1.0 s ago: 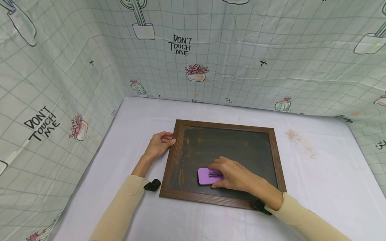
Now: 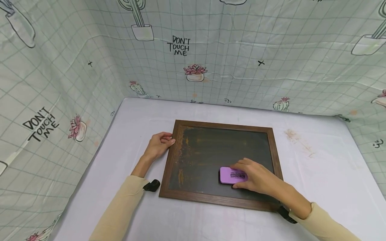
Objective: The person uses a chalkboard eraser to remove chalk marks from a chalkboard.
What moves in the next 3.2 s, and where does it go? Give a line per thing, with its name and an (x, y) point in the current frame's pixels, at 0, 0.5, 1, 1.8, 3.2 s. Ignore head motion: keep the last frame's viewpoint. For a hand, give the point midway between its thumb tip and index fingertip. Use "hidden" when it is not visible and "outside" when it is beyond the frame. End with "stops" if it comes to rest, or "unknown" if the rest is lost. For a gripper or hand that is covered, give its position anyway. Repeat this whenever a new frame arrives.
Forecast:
purple chalkboard eraser: (233, 175) (245, 177) (252, 167) (259, 157) (291, 139)
right hand: (232, 177) (242, 178) (249, 167) (257, 158) (288, 139)

